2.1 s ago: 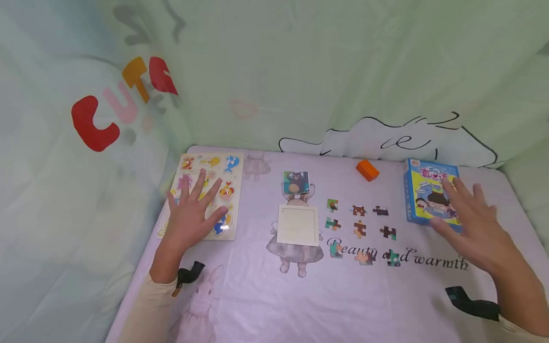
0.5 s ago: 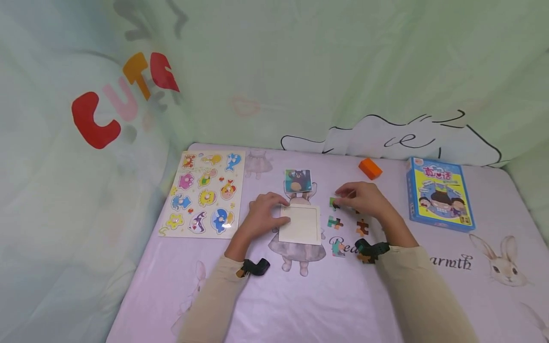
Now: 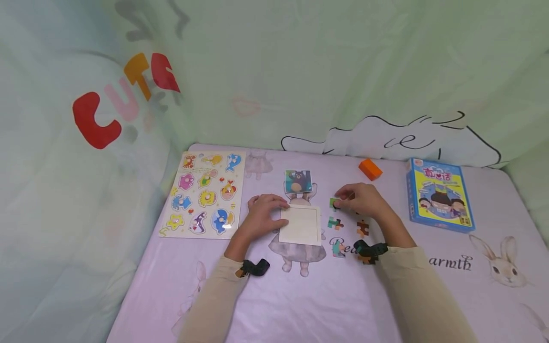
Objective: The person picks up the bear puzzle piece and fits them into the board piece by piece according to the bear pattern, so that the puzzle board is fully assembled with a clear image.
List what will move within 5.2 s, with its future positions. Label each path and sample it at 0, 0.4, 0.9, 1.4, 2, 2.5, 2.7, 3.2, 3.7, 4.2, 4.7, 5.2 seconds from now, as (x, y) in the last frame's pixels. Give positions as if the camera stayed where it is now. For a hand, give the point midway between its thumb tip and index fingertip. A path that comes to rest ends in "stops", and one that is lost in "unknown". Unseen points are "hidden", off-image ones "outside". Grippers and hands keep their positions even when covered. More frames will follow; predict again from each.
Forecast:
green corner puzzle piece: (335, 203) (334, 203) (334, 203) (331, 203) (314, 205) (296, 208) (292, 211) stops
right hand: (347, 200) (347, 201) (347, 202) (345, 200) (326, 202) (311, 206) (308, 208) (306, 210) (306, 210) stops

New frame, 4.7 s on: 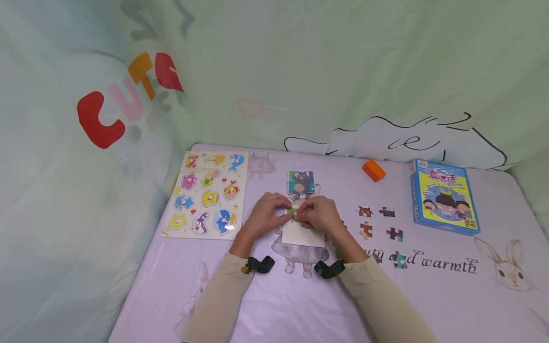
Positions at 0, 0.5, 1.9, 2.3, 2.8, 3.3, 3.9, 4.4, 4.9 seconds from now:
brown bear-ears puzzle piece: (365, 212) (365, 212) (365, 212) (365, 212) (364, 211) (363, 209) (354, 208) (328, 211) (310, 212)
right hand: (309, 216) (309, 216) (354, 203) (372, 206) (377, 210) (379, 210) (367, 206) (343, 207) (327, 209)

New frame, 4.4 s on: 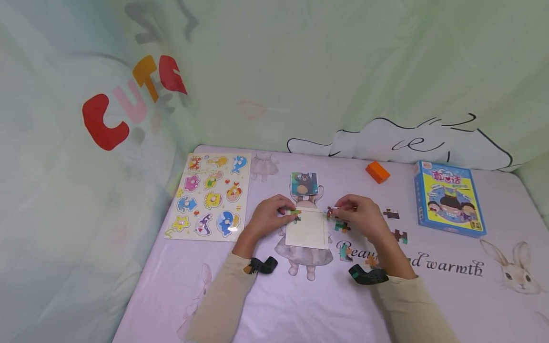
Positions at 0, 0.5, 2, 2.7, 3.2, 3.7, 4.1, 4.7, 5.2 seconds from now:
brown bear-ears puzzle piece: (332, 212) (314, 213) (307, 215) stops
right hand: (347, 209) (330, 210) (326, 214) (324, 215) (325, 211) (327, 209) (360, 202) (396, 208) (401, 213)

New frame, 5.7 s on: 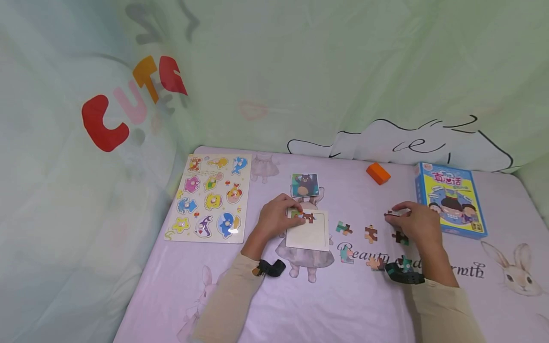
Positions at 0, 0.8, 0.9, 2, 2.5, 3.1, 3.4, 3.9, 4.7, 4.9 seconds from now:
dark corner puzzle piece: (392, 212) (386, 215) (383, 214) (348, 215) (336, 219) (318, 230) (312, 232) (317, 233) stops
right hand: (402, 215) (399, 218) (397, 217) (358, 215) (346, 217) (331, 223) (327, 224) (331, 225) stops

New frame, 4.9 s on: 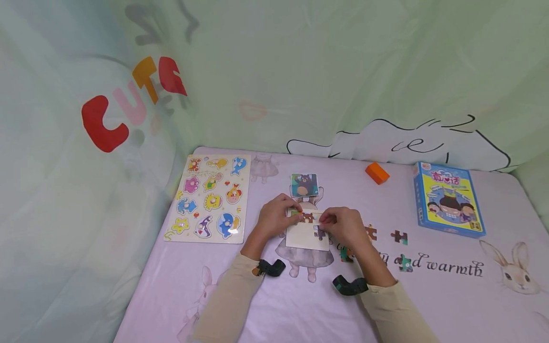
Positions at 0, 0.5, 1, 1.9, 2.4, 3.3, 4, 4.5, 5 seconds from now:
teal and brown edge puzzle piece: hidden hidden (342, 228) (342, 226) (341, 227) (313, 231) (303, 233) (304, 233) (323, 224)
right hand: (332, 223) (333, 226) (348, 219) (354, 227) (355, 228) (324, 227) (316, 229) (315, 229) (336, 217)

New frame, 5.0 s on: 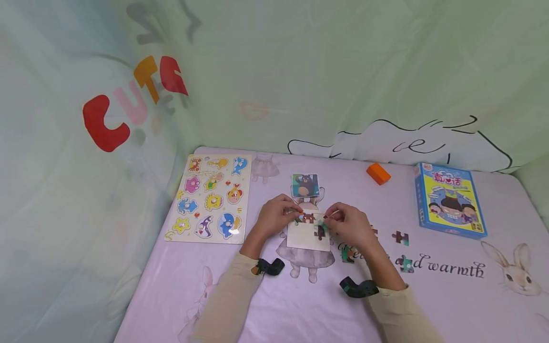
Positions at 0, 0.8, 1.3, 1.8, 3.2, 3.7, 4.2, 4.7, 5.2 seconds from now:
dark corner puzzle piece: (320, 232) (320, 232) (320, 232) (320, 230) (319, 220) stops
teal and brown edge puzzle piece: (324, 225) (337, 226) (335, 227) hidden hidden hidden hidden (337, 230) (337, 230)
right hand: (338, 218) (352, 226) (350, 229) (331, 231) (331, 215) stops

